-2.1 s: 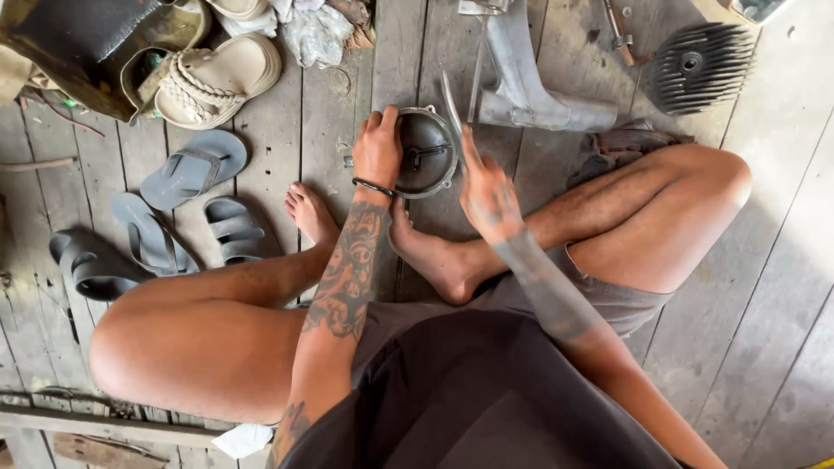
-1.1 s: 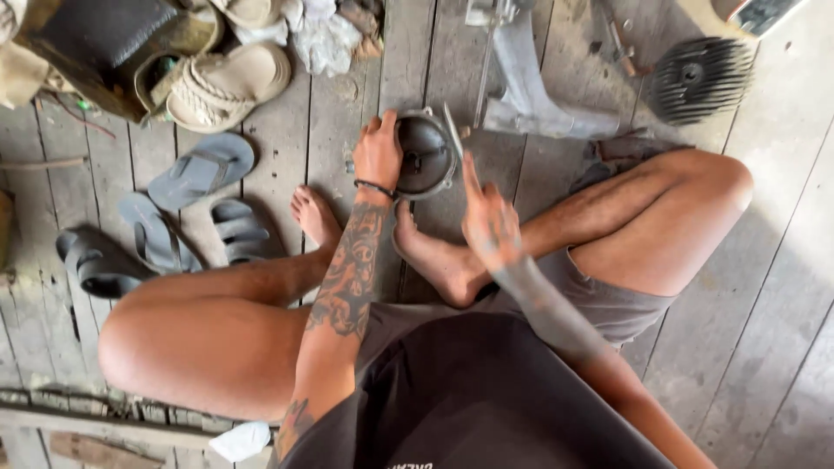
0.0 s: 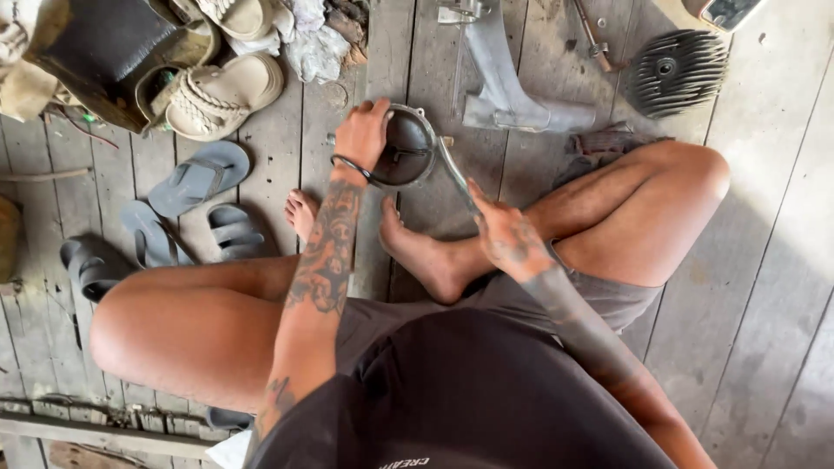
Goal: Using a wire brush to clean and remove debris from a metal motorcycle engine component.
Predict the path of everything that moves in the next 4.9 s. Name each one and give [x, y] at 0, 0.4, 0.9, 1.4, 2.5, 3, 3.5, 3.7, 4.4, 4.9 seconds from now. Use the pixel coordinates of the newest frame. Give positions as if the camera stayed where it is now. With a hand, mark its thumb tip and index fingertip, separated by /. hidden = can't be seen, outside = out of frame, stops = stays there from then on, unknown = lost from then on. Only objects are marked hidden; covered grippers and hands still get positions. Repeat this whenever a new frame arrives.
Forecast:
wire brush: [457, 177] [476, 175] [471, 165] [429, 118] [435, 145] [423, 97] [436, 154] [427, 106] [430, 111] [463, 142]
left hand: [391, 116]/[387, 110] [391, 118]/[387, 105] [370, 119]/[332, 99] [379, 116]/[367, 116] [378, 118]/[362, 117] [378, 118]/[359, 116] [376, 119]/[357, 115] [375, 118]/[357, 117] [375, 122]/[357, 121] [372, 123]/[355, 124]
right hand: [476, 215]/[468, 174] [487, 218]/[484, 178] [488, 207]/[482, 169] [452, 178]/[443, 136] [454, 195]/[451, 149] [444, 167]/[437, 117] [450, 204]/[442, 157] [442, 175]/[435, 122] [443, 184]/[441, 128] [466, 198]/[468, 158]

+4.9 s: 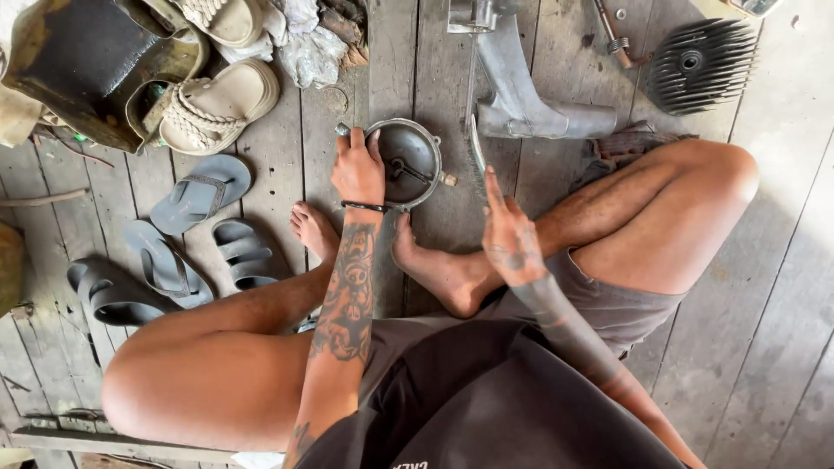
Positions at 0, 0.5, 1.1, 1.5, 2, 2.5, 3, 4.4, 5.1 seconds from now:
wire brush: [478, 156] [451, 145] [440, 129] [432, 114] [446, 158] [431, 121] [424, 162] [440, 175] [445, 150]
right hand: [482, 215]/[484, 173] [471, 200]/[466, 159] [460, 187]/[451, 145] [455, 173]/[448, 131] [457, 209]/[455, 162] [447, 184]/[442, 140] [445, 214]/[439, 168] [453, 218]/[450, 178] [459, 206]/[457, 164]

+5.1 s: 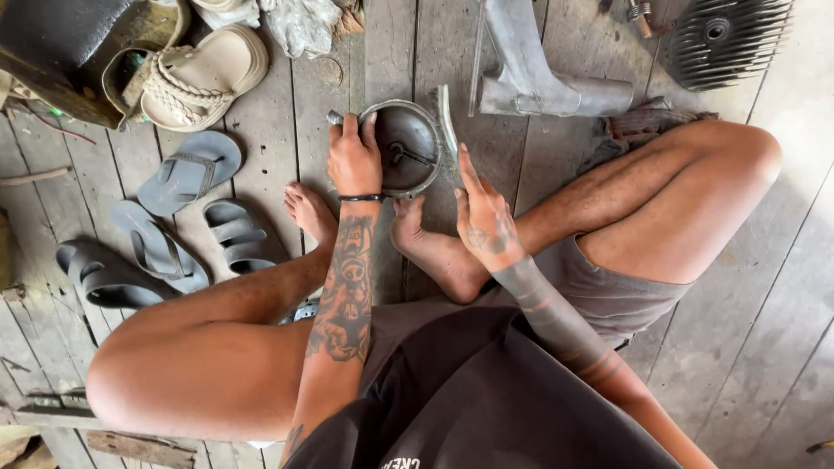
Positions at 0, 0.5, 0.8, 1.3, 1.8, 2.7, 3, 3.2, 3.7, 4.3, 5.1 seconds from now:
round metal engine cover: [399, 147] [400, 150] [400, 152] [401, 152] [398, 156] [394, 155] [395, 150] [392, 151] [394, 159] [380, 142] [280, 161]
wire brush: [448, 130] [448, 128] [451, 137] [456, 143] [451, 142] [448, 149] [441, 137] [434, 110] [446, 156] [434, 120] [459, 159]
left hand: [373, 119]/[355, 124] [370, 125]/[357, 128] [352, 115]/[336, 101] [377, 116]/[363, 125] [374, 117]/[362, 129] [369, 116]/[360, 130] [367, 116]/[358, 129] [366, 117]/[355, 122] [372, 114]/[362, 124] [347, 119]/[331, 123] [168, 145]/[184, 134]
right hand: [463, 191]/[461, 145] [464, 186]/[463, 140] [467, 188]/[467, 142] [472, 193]/[471, 148] [468, 195]/[466, 151] [460, 200]/[457, 154] [454, 196]/[454, 149] [454, 181]/[450, 137] [455, 195]/[456, 149] [449, 184]/[444, 139] [473, 199]/[471, 163]

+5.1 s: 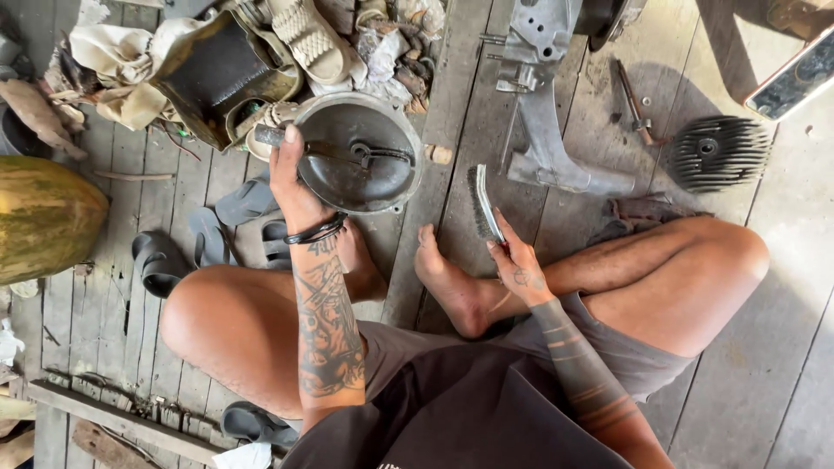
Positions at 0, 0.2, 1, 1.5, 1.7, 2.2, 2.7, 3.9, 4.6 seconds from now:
round metal engine cover: [358, 154] [350, 161] [412, 196] [435, 173] [431, 173] [430, 181] [431, 183] [438, 186] [440, 185]
wire brush: [485, 208] [485, 206] [487, 200] [498, 195] [493, 197] [490, 197] [491, 198] [481, 199] [480, 185]
left hand: [298, 123]/[303, 125] [282, 130]/[293, 132] [415, 169]/[387, 136] [458, 143]/[431, 124] [458, 140]/[434, 115] [457, 155]/[437, 128] [428, 150]/[425, 138] [430, 144]/[427, 147] [430, 147]/[427, 149]
right hand: [492, 243]/[495, 214] [491, 243]/[494, 213] [497, 236]/[496, 221] [503, 234]/[506, 219] [498, 234]/[502, 217] [494, 235]/[498, 218] [497, 237]/[499, 219] [485, 232]/[488, 199] [483, 228]/[483, 192]

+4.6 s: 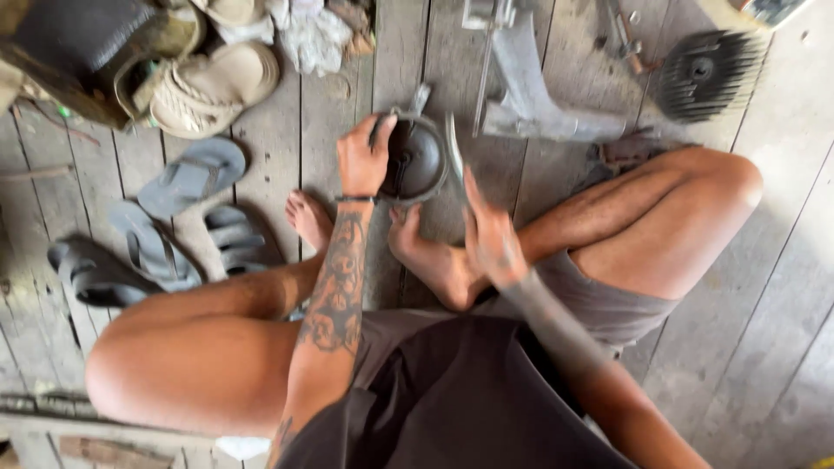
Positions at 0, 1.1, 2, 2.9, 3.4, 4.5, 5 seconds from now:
wire brush: [456, 156] [482, 168] [457, 156] [462, 145] [453, 124] [476, 181] [472, 177]
left hand: [389, 114]/[386, 115] [391, 116]/[388, 117] [392, 119]/[388, 119] [391, 117]/[386, 117] [389, 120]/[386, 118] [419, 118]/[418, 108] [386, 124]/[368, 119]
right hand: [466, 206]/[461, 165] [489, 222]/[490, 184] [466, 224]/[470, 184] [464, 206]/[469, 162] [462, 189]/[466, 147] [489, 230]/[490, 193] [481, 226]/[481, 188]

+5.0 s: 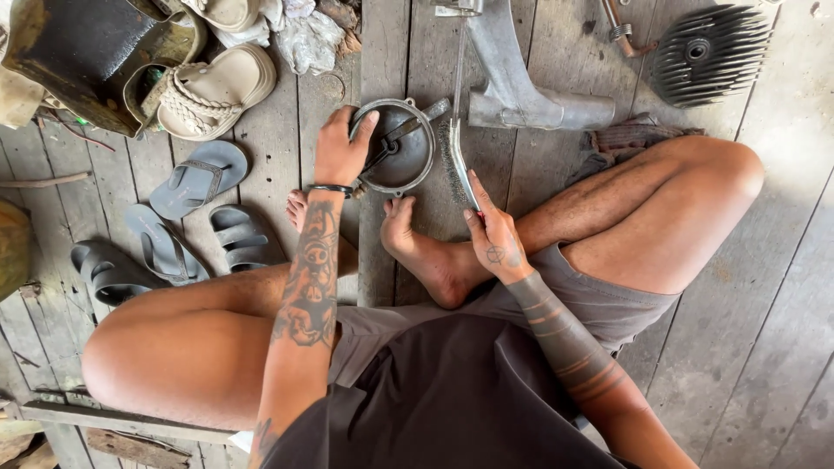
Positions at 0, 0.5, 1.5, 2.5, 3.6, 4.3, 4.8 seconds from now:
round metal engine cover: [392, 146] [396, 153] [401, 154] [400, 159] [399, 167] [404, 158] [398, 162]
wire brush: [460, 165] [453, 165] [414, 95] [430, 131] [410, 101] [433, 129] [406, 99]
left hand: [374, 115]/[358, 110] [382, 115]/[373, 115] [385, 121]/[370, 124] [389, 124]/[375, 122] [384, 125]/[371, 125] [387, 128]/[376, 122] [383, 125]/[370, 121]
right hand: [471, 216]/[469, 177] [465, 218]/[464, 178] [449, 166]/[430, 119] [465, 196]/[448, 148] [448, 161]/[431, 114] [461, 184]/[437, 141] [453, 169]/[424, 119]

